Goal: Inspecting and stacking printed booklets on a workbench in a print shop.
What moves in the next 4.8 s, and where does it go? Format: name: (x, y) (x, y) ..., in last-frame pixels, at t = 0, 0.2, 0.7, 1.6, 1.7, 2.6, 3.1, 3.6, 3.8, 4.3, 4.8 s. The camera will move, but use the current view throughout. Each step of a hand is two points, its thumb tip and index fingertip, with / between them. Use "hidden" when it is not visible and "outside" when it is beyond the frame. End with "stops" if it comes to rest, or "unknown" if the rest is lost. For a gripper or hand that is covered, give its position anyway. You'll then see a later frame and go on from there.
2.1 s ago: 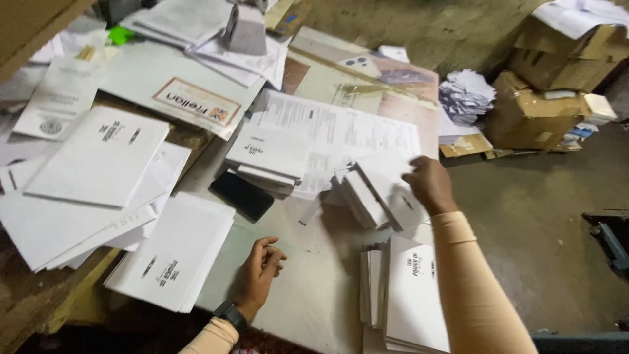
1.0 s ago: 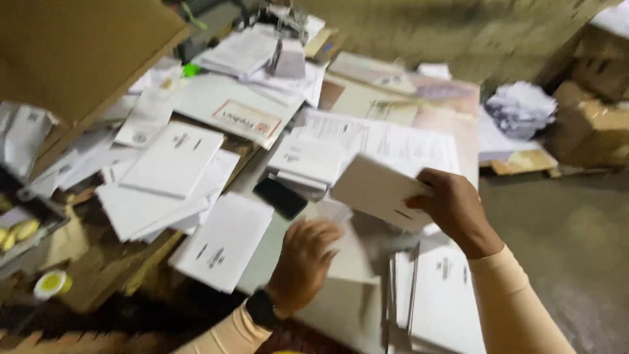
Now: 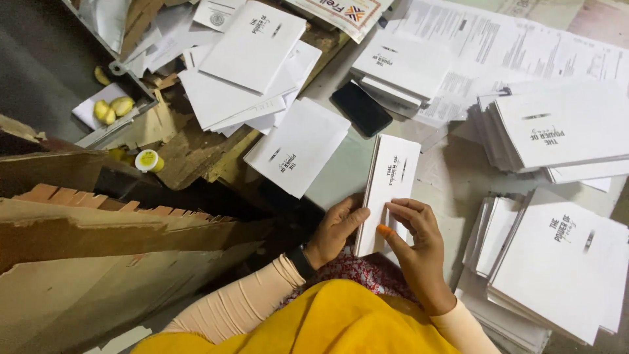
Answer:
white printed booklet with title page: (389, 195) (388, 194) (391, 194) (401, 188) (403, 191) (437, 180) (426, 196) (426, 192) (430, 170) stops
folded printed sheet with umbrella picture: hidden hidden hidden hidden (372, 191) (351, 157) (320, 150) (321, 150) (322, 150) (323, 150) (318, 124)
left hand: (366, 210)/(380, 196) (364, 212)/(379, 204) (369, 217)/(382, 207) (363, 210)/(376, 209) (359, 208)/(373, 204) (317, 162)/(325, 150) (301, 160)/(300, 143) (299, 195)/(304, 161) (302, 183)/(304, 168) (302, 186)/(308, 167) (289, 166)/(294, 154)
right hand: (382, 229)/(388, 206) (383, 229)/(388, 208) (382, 231)/(387, 209) (387, 229)/(386, 207) (404, 223)/(397, 202) (455, 220)/(449, 193) (449, 239)/(440, 211) (430, 230)/(421, 203) (409, 226)/(404, 202) (351, 182)/(346, 178) (359, 169)/(351, 179)

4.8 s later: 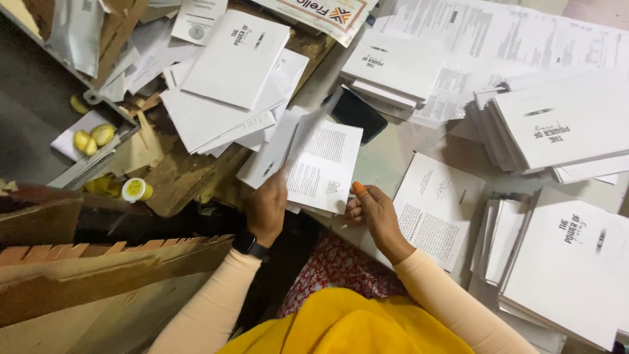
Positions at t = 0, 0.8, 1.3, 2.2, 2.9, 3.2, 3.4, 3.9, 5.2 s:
folded printed sheet with umbrella picture: (310, 138) (397, 198) (399, 194) (393, 193) (391, 187) (388, 187) (385, 189) (387, 193) (386, 198)
folded printed sheet with dark picture: (324, 167) (311, 163) stops
flat metal strip: (434, 139) (434, 139) (434, 139) (434, 139) (434, 139) (434, 139) (434, 139) (434, 139) (416, 144)
left hand: (282, 185)/(286, 171) (380, 245)/(376, 210) (363, 239)/(376, 223) (378, 254)/(382, 230) (377, 254)/(374, 242) (378, 249)/(377, 232) (376, 240)/(375, 228) (379, 260)/(388, 245) (376, 252)/(380, 231)
right hand: (356, 184)/(347, 193) (401, 214)/(426, 197) (404, 212)/(430, 193) (401, 214)/(444, 172) (368, 201)/(360, 184) (379, 176)/(365, 165) (383, 161)/(371, 149) (343, 226)/(339, 210) (397, 147)/(411, 152)

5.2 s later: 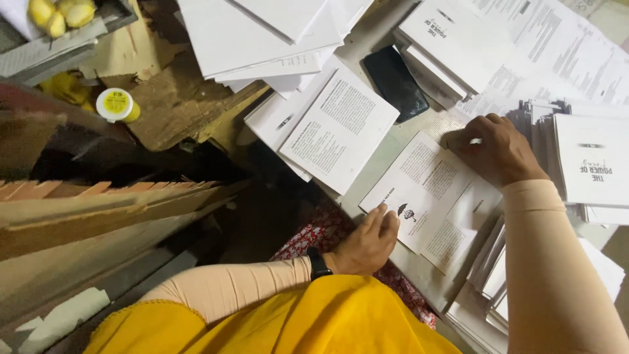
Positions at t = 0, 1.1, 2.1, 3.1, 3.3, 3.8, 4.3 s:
white printed booklet with title page: (462, 224) (462, 224) (462, 224) (462, 224) (462, 224) (462, 224) (449, 220)
folded printed sheet with umbrella picture: (417, 191) (421, 186) (418, 185) (425, 194) (421, 189) (432, 196) (409, 164)
flat metal strip: (460, 141) (374, 198) (398, 167) (455, 153) (476, 140) stops
left hand: (391, 244)/(399, 223) (387, 243)/(378, 238) (391, 254)/(381, 225) (394, 197)/(395, 170) (391, 198)/(395, 163) (395, 193)/(401, 168) (378, 181)/(387, 152)
right hand: (449, 141)/(459, 150) (372, 203)/(373, 196) (405, 171)/(403, 171) (464, 159)/(461, 160) (493, 144)/(490, 135) (448, 243)/(497, 215) (444, 246)/(507, 219)

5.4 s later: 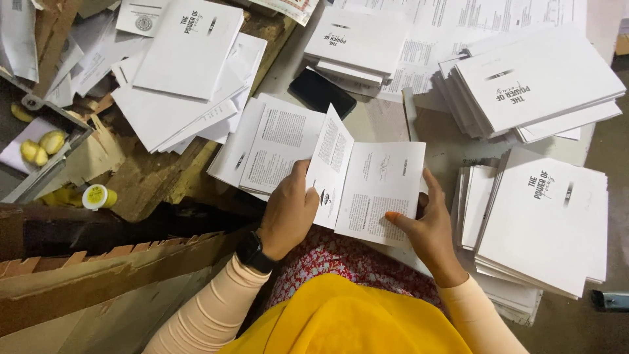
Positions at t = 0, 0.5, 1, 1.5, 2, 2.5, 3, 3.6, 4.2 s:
white printed booklet with title page: (380, 192) (384, 188) (354, 198) (335, 190) (331, 188) (345, 183) (359, 166) (357, 167) (354, 175)
folded printed sheet with umbrella picture: (329, 167) (333, 166) (384, 193) (382, 190) (383, 189) (393, 196) hidden hidden hidden
folded printed sheet with dark picture: (280, 148) (280, 148) (280, 148) (285, 149) (286, 150) (355, 157) (374, 181) (374, 182) (376, 189)
left hand: (309, 193)/(314, 164) (316, 195)/(320, 166) (356, 213)/(358, 198) (263, 186)/(239, 171) (262, 186)/(238, 169) (338, 206)/(341, 193) (387, 226)/(383, 223) (389, 231)/(386, 225) (262, 175)/(237, 154)
right hand: (388, 217)/(431, 170) (385, 211)/(433, 158) (398, 204)/(406, 183) (396, 200)/(425, 172) (395, 201)/(425, 171) (404, 191)/(396, 190) (404, 198)/(394, 193) (399, 197)/(397, 192) (403, 204)/(406, 196)

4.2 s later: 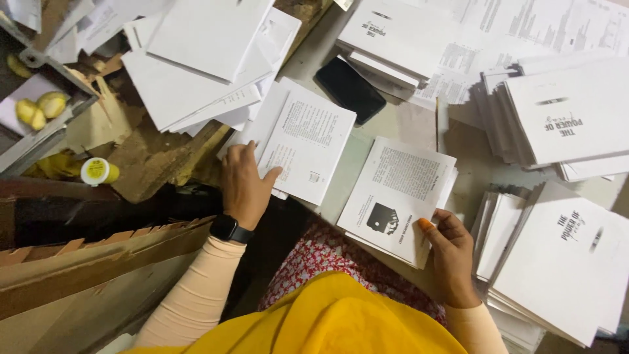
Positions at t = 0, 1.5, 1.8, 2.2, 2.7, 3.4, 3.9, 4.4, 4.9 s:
white printed booklet with title page: (398, 204) (399, 202) (400, 202) (399, 201) (396, 204) (397, 204) (412, 205) (416, 206) (429, 202)
folded printed sheet with small icon: (306, 146) (308, 143) (324, 148) (394, 200) (391, 203) (392, 204) (407, 205) (412, 206) (424, 190)
folded printed text sheets: hidden hidden (289, 142) (289, 142) (295, 145) (296, 150) (297, 146) (315, 158) (378, 191)
left hand: (278, 169)/(254, 142) (281, 173)/(260, 159) (311, 181)/(309, 175) (406, 272)/(411, 239) (283, 167)/(259, 152) (279, 167)/(265, 162) (278, 164)/(265, 159) (291, 177)/(278, 166) (357, 232)/(362, 191)
right hand: (425, 222)/(430, 215) (422, 220)/(425, 212) (422, 222)/(444, 196) (426, 216)/(434, 208) (413, 219)/(433, 202) (413, 221)/(435, 202) (428, 225)/(461, 197) (438, 229)/(452, 200) (406, 215)/(425, 192)

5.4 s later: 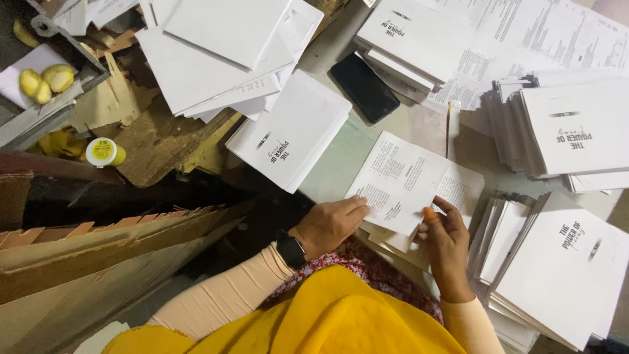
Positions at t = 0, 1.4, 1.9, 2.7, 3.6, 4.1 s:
folded printed text sheets: (397, 183) (352, 155) (393, 182) (392, 181) (373, 181) (369, 168)
left hand: (364, 221)/(366, 212) (333, 202)/(321, 212) (344, 207)/(364, 187) (345, 239)/(372, 221) (348, 237)/(363, 219) (350, 239)/(365, 224)
right hand: (431, 212)/(433, 201) (334, 235)/(325, 206) (396, 206)/(428, 178) (398, 202)/(426, 177) (392, 205)/(419, 159) (377, 204)/(347, 176)

